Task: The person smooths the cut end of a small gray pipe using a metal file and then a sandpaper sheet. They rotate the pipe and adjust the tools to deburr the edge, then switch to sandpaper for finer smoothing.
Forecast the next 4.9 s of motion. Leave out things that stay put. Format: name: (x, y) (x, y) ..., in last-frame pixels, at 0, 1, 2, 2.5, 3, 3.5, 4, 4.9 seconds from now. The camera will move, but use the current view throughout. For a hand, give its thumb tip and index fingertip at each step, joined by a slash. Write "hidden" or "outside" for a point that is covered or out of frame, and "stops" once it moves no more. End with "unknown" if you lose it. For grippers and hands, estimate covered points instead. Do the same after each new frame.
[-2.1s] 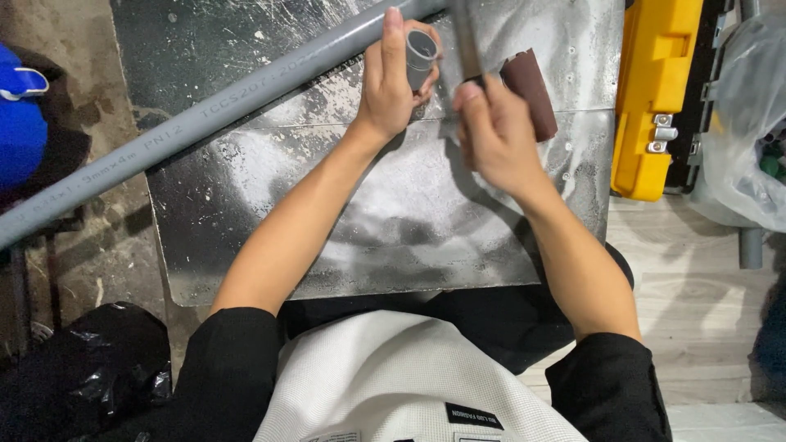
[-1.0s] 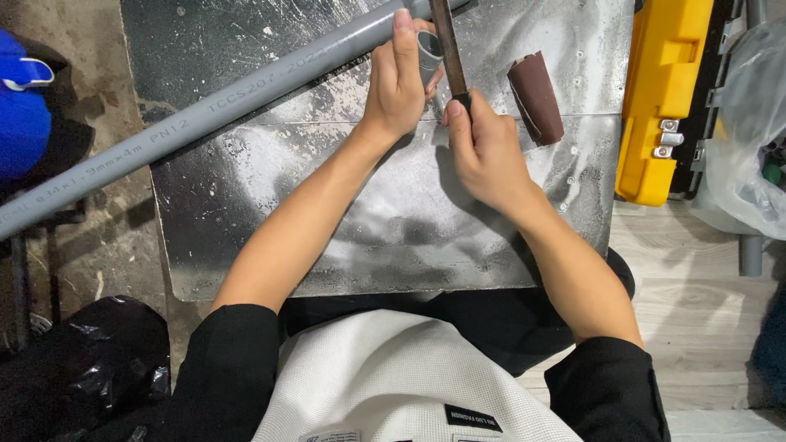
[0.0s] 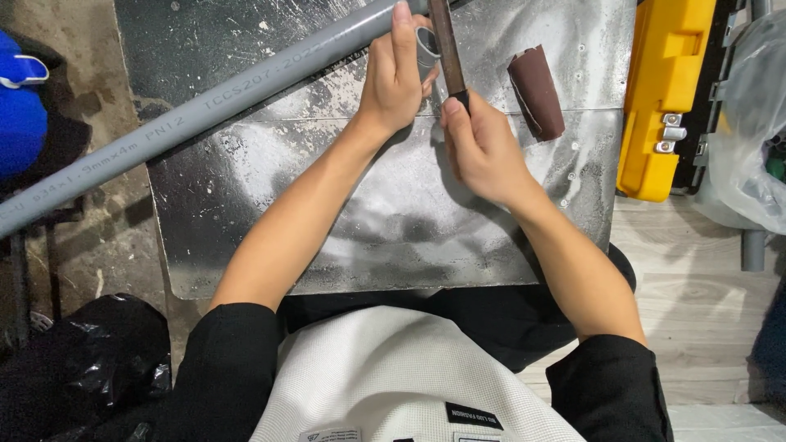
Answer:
short gray PVC pipe piece: (427, 50) (420, 56) (427, 53) (432, 53) (420, 38) (442, 59) (419, 43) (448, 65)
long metal file with black handle: (450, 55) (446, 62) (452, 61) (454, 62) (447, 58) (462, 53) (445, 58) (467, 50)
left hand: (401, 15)/(449, 46) (401, 12)/(441, 71) (399, 26)/(454, 40) (409, 24)/(445, 66) (388, 14)/(438, 42) (420, 25)/(448, 77) (386, 14)/(431, 31) (431, 33)/(440, 89)

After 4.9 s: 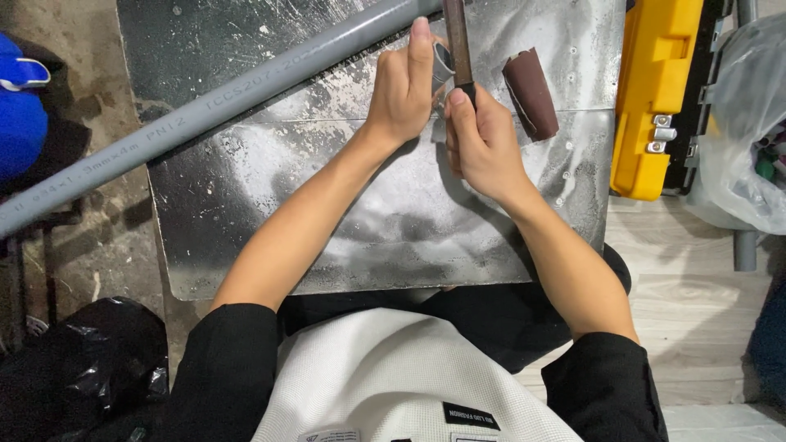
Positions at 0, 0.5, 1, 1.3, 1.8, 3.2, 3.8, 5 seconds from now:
short gray PVC pipe piece: (441, 64) (444, 64) (403, 44) (403, 45) (402, 45) (433, 68) (450, 68) (408, 50)
long metal file with black handle: (459, 49) (465, 54) (439, 59) (437, 60) (436, 61) (452, 60) (466, 56) (438, 63)
left hand: (424, 32)/(433, 88) (430, 33)/(435, 84) (375, 11)/(415, 61) (376, 9)/(422, 45) (375, 8)/(412, 58) (408, 36)/(436, 87) (436, 49)/(458, 62) (380, 18)/(432, 37)
right hand: (458, 92)/(454, 118) (465, 91)/(459, 116) (445, 105)/(441, 130) (443, 108)/(440, 132) (442, 108)/(440, 132) (452, 99)/(446, 122) (463, 95)/(457, 118) (442, 109)/(440, 135)

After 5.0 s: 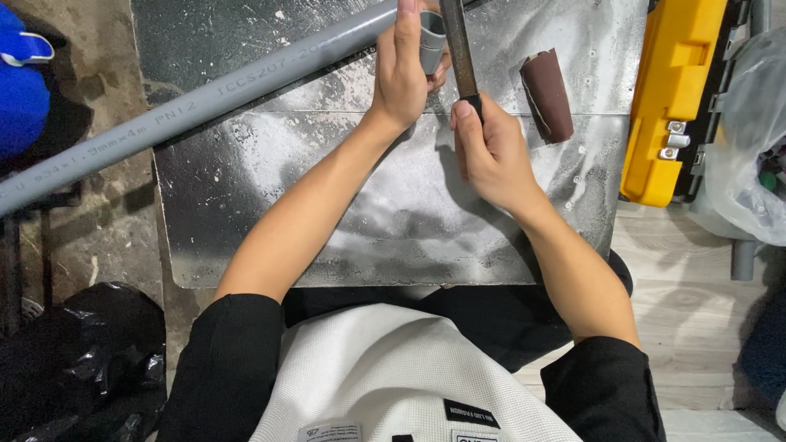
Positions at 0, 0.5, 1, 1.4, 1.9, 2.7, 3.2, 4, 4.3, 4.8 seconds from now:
short gray PVC pipe piece: (431, 41) (429, 40) (432, 39) (437, 35) (462, 54) (411, 13) (405, 12) (410, 15) (410, 13) (389, 3)
long metal file with black handle: (461, 55) (459, 54) (458, 57) (461, 54) (481, 48) (445, 55) (444, 55) (453, 53) (454, 49) (649, 13)
left hand: (406, 5)/(456, 28) (405, 4)/(457, 30) (409, 8)/(464, 6) (417, 6)/(454, 36) (443, 19)/(484, 42) outside/(422, 41) outside/(413, 39) outside/(421, 29) outside/(424, 19) outside/(396, 23)
right hand: (463, 103)/(458, 130) (461, 107)/(454, 128) (461, 110)/(460, 131) (463, 104)/(459, 127) (478, 94)/(470, 119) (453, 115)/(443, 136) (453, 113)/(447, 138) (466, 108)/(466, 139) (472, 111)/(468, 147) (638, 48)/(597, 84)

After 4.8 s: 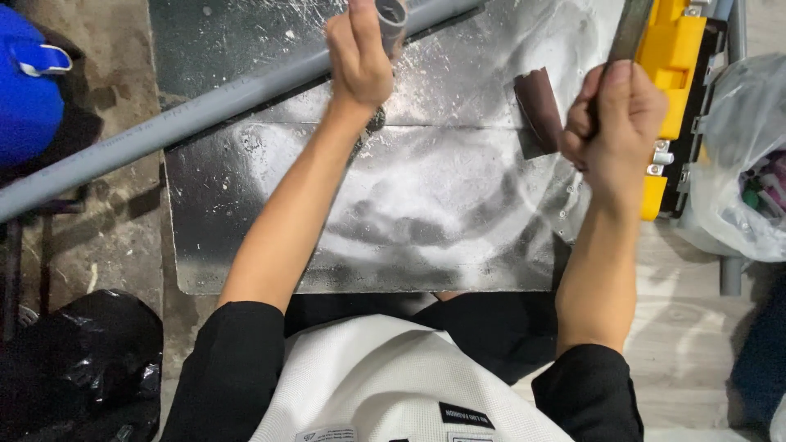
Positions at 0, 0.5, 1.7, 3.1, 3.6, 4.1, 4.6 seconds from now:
short gray PVC pipe piece: (392, 23) (465, 74) (477, 57) (465, 15) (472, 49) (474, 56) (476, 65)
long metal file with black handle: (628, 37) (492, 55) (532, 47) outside (550, 4) (540, 5) (548, 13)
left hand: (360, 8)/(398, 42) (456, 29)/(495, 72) (490, 56)/(496, 60) (493, 28)/outside (491, 72)/(499, 17) (475, 88)/(475, 69) (534, 62)/(547, 30)
right hand: (619, 68)/(583, 100) (491, 104)/(479, 102) (526, 100)/(505, 117) (536, 92)/(530, 89) (530, 100)/(527, 98) (525, 104)/(525, 97) (527, 109)/(526, 100)

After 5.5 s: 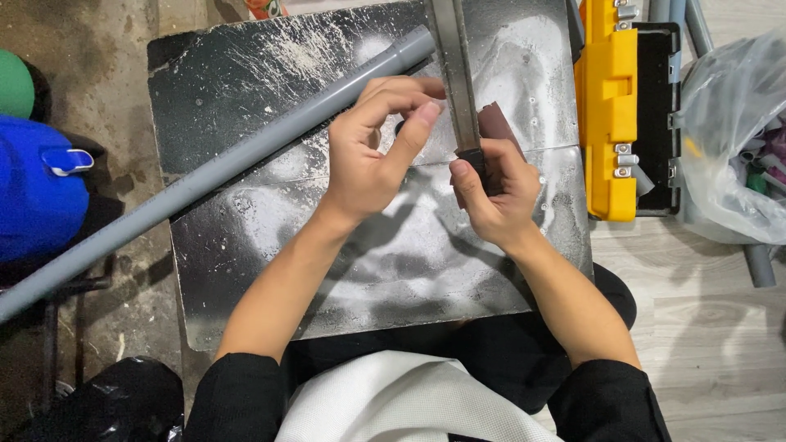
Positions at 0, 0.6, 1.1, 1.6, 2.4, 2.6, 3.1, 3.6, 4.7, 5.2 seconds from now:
short gray PVC pipe piece: (404, 131) (404, 131) (404, 131) (404, 131) (404, 131) (404, 131) (404, 131) (404, 131) (367, 181) (377, 190)
long metal file with black handle: (458, 86) (445, 85) (436, 85) (434, 84) (411, 90) (443, 78) (444, 74) (445, 70) (359, 137) (376, 155)
left hand: (430, 112)/(439, 109) (445, 121)/(441, 115) (412, 100)/(419, 96) (383, 82)/(389, 77) (289, 33)/(283, 21) (279, 31)/(330, 53) (360, 54)/(373, 42) (377, 80)/(349, 22) (391, 194)/(384, 158) (364, 190)/(393, 174)
right hand: (458, 164)/(466, 155) (451, 164)/(460, 155) (449, 166)/(458, 158) (447, 167)/(455, 160) (438, 170)/(449, 162) (451, 154)/(457, 149) (455, 153)/(465, 152) (451, 134)/(458, 128) (423, 181)/(422, 177) (403, 206)/(396, 206)

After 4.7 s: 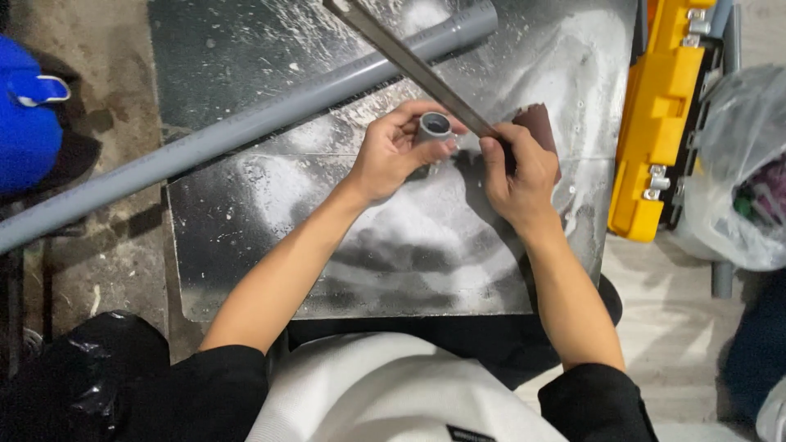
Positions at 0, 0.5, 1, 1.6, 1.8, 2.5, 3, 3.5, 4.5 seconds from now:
short gray PVC pipe piece: (432, 130) (438, 142) (434, 145) (433, 146) (434, 154) (433, 156) (435, 150) (433, 151) (424, 142)
long metal file with black handle: (424, 77) (443, 101) (441, 99) (447, 113) (450, 117) (451, 123) (449, 122) (445, 122) (437, 124)
left hand: (456, 149)/(451, 106) (424, 140)/(453, 126) (420, 136)/(453, 125) (430, 144)/(442, 134) (424, 133)/(454, 145) (422, 134)/(455, 141) (432, 144)/(446, 131) (429, 145)/(440, 134) (413, 124)/(429, 129)
right hand: (488, 138)/(487, 134) (463, 164)/(455, 163) (459, 162)/(450, 164) (459, 164)/(456, 174) (460, 162)/(452, 175) (460, 170)/(454, 177) (456, 170)/(457, 175) (453, 170)/(454, 176) (441, 171)/(442, 181)

